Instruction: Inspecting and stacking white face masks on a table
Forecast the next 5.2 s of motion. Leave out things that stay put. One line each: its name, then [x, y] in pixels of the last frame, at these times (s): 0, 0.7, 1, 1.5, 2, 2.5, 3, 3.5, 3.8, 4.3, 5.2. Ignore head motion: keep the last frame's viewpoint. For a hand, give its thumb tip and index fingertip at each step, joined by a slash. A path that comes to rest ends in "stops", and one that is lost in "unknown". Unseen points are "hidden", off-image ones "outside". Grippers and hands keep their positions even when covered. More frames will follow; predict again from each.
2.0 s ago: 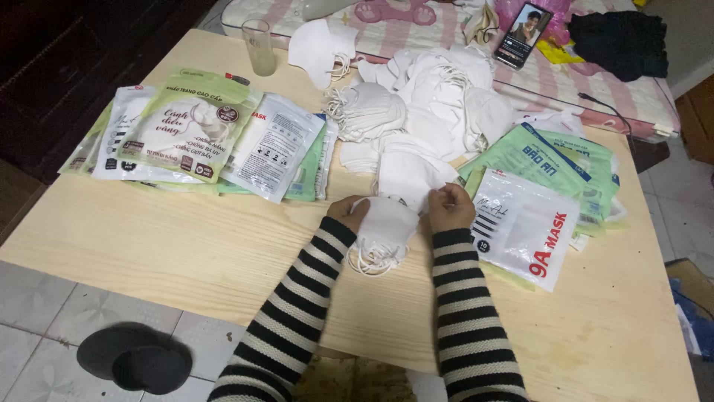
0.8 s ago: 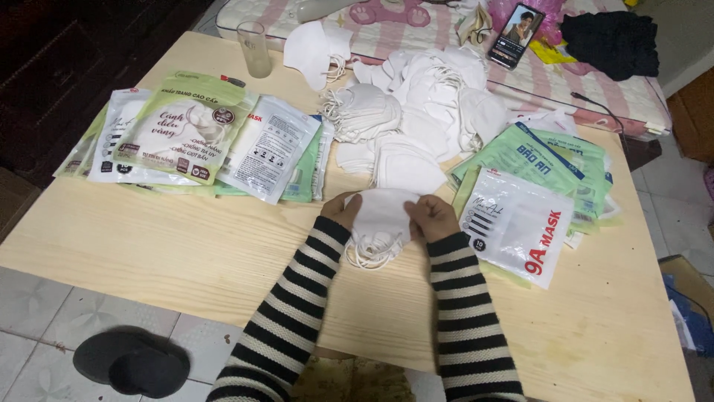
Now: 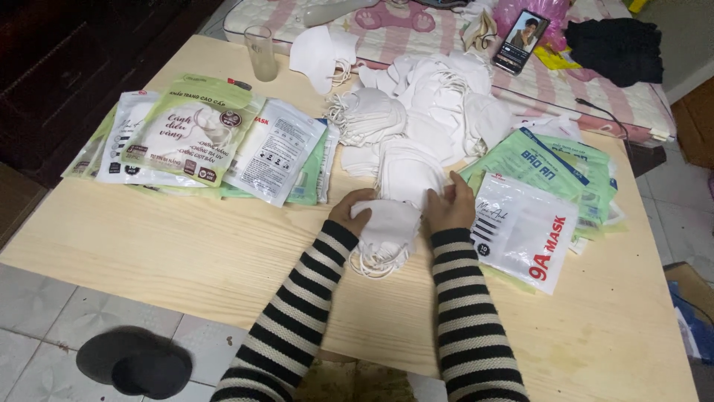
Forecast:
white face mask: [412, 175] [438, 176] [394, 211] [388, 211] [388, 218] [386, 213] [386, 213] [386, 213] hidden hidden hidden
white face mask: hidden hidden [411, 169] [411, 169] [411, 169] [411, 169] [411, 169] [438, 170] [386, 206] [382, 208] [365, 198]
left hand: [367, 206]/[371, 189] [366, 210]/[375, 205] [364, 188]/[365, 201] [353, 186]/[359, 197] [358, 186]/[362, 205] [363, 197]/[362, 193] [356, 190]/[364, 186] [348, 189]/[355, 185] [344, 186]/[354, 182] [351, 189]/[356, 182] [332, 186]/[334, 183]
right hand: [430, 194]/[451, 175] [480, 183]/[483, 181] [428, 201]/[431, 197] [426, 199]/[426, 194] [423, 204]/[424, 200] [419, 195]/[435, 178] [418, 189]/[443, 168] [478, 167]/[484, 166] [417, 190]/[423, 187] [405, 195]/[408, 194] [411, 195]/[446, 168]

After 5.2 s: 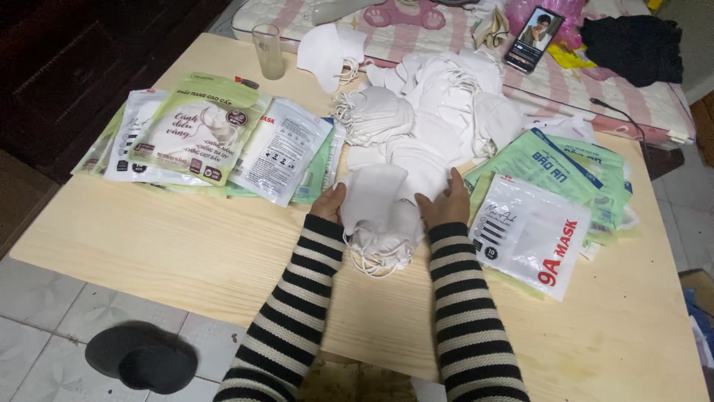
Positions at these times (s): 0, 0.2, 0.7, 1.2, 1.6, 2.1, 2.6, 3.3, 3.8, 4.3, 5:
bunch of white face masks: hidden hidden hidden [382, 217] [381, 213] [380, 211] [378, 210] [372, 211] [342, 183] [347, 188] [351, 192]
white face mask: [421, 173] [421, 174] [443, 175] [385, 207] [383, 204] [383, 203] [381, 204] hidden hidden hidden hidden
white face mask: hidden hidden hidden [420, 166] [420, 166] [420, 166] [432, 170] [375, 202] hidden hidden hidden
left hand: [338, 186]/[340, 183] [350, 186]/[352, 181] [345, 190]/[352, 185] [349, 183]/[347, 184] [347, 189]/[350, 182] [346, 189]/[349, 183] [346, 188]/[347, 182] [354, 191]/[354, 189] [320, 175]/[328, 170] [326, 177]/[332, 171] [327, 179]/[332, 172]
right hand: [418, 196]/[454, 169] [434, 185]/[442, 187] [483, 169]/[487, 171] [409, 191]/[413, 190] [421, 191]/[432, 181] [416, 198]/[424, 193] [435, 179]/[442, 171] [385, 217]/[384, 211] [389, 235]/[403, 206] [387, 236]/[405, 204] [392, 228]/[401, 211]

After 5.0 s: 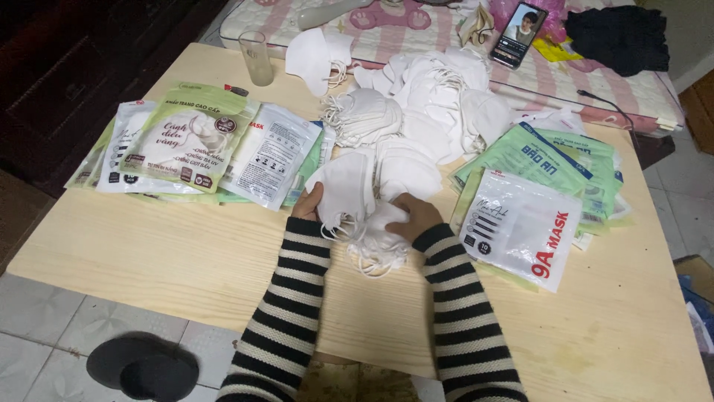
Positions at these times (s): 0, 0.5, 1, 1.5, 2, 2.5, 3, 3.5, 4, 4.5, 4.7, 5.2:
stack of white face masks: [382, 232] [418, 195] [417, 184] stops
bunch of white face masks: [344, 192] [363, 207] [362, 214] [372, 223] [375, 221] [374, 220] [365, 225] [374, 227] stops
white face mask: hidden [423, 186] [399, 198] [374, 212] [377, 211] [376, 211] hidden hidden hidden hidden hidden hidden
white face mask: hidden hidden hidden hidden [421, 182] [419, 183] [400, 193] [374, 215] stops
left hand: [319, 180]/[323, 173] [339, 187]/[341, 183] [343, 191]/[349, 184] [352, 195]/[357, 192] [355, 194]/[358, 191] [351, 194]/[356, 191] [349, 195]/[354, 192] [351, 192]/[359, 194] stops
right hand: [386, 226]/[395, 209] [434, 190]/[447, 178] [400, 202]/[411, 187] [380, 207]/[389, 191] [417, 197]/[450, 169] [432, 184]/[438, 181] [427, 181]/[434, 170] [390, 204]/[392, 196] [417, 197]/[448, 169] [420, 196]/[441, 177] [430, 190]/[438, 179] [465, 169]/[468, 166]

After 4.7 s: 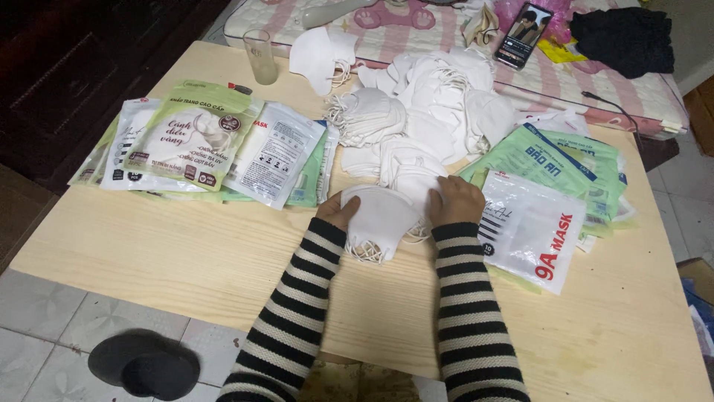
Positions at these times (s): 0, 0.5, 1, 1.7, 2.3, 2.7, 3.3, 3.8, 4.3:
white face mask: [419, 184] [429, 178] [377, 218] [383, 216] [381, 216] [379, 215] hidden hidden hidden
white face mask: hidden hidden hidden [421, 184] [419, 186] [438, 181] [377, 217] [381, 216] [386, 216]
right hand: [433, 191]/[440, 181] [468, 171]/[471, 168] [391, 198]/[394, 192] [422, 201]/[450, 173] [440, 186]/[446, 184] [470, 172]/[470, 171] [400, 195]/[400, 191] [415, 182]/[416, 182] [425, 199]/[450, 174]

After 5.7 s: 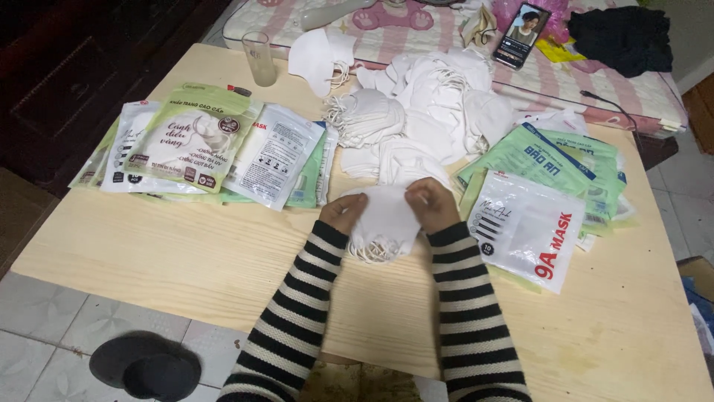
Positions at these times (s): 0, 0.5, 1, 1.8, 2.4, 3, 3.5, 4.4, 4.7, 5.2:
white face mask: hidden [420, 182] [418, 185] [419, 184] [403, 211] [386, 219] stops
right hand: [404, 194]/[406, 188] [429, 194]/[446, 174] [442, 185]/[444, 186] [422, 199]/[431, 196] [408, 198]/[416, 189] [416, 186]/[425, 183] [424, 201]/[446, 177] [436, 183]/[445, 179] [420, 201]/[438, 185] [422, 199]/[438, 196]

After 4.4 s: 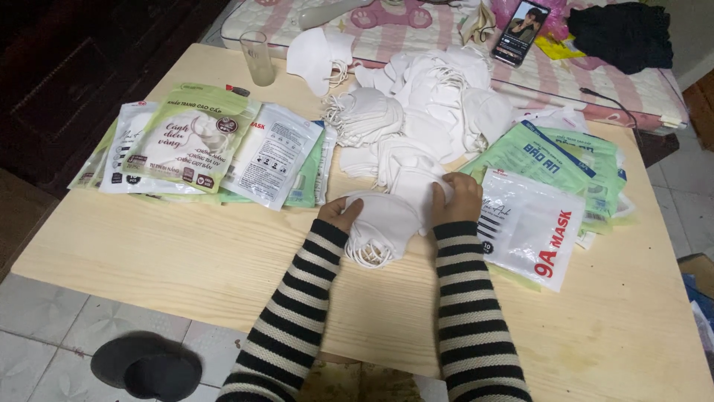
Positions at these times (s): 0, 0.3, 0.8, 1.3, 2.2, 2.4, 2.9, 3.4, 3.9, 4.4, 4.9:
white face mask: [417, 188] [417, 187] [417, 187] [420, 192] [387, 219] [380, 221] [387, 221] [384, 217] hidden hidden hidden
white face mask: hidden hidden hidden hidden hidden [419, 181] [419, 181] [422, 183] [416, 191] [385, 214] [396, 199]
left hand: [361, 200]/[361, 202] [361, 198]/[362, 201] [362, 199]/[362, 201] [360, 197]/[363, 202] [352, 199]/[356, 204] [369, 200]/[366, 205] [366, 206]/[361, 200] [361, 206]/[357, 178] [361, 204]/[367, 197] [362, 197]/[364, 201] [354, 192]/[358, 190]
right hand: [436, 182]/[445, 178] [420, 200]/[438, 184] [422, 199]/[438, 195] [443, 179]/[445, 177] [404, 196]/[404, 190] [397, 200]/[397, 196] [424, 202]/[443, 181] [449, 178]/[450, 179] [454, 170]/[461, 166] [401, 195]/[405, 190] [425, 180]/[429, 175]

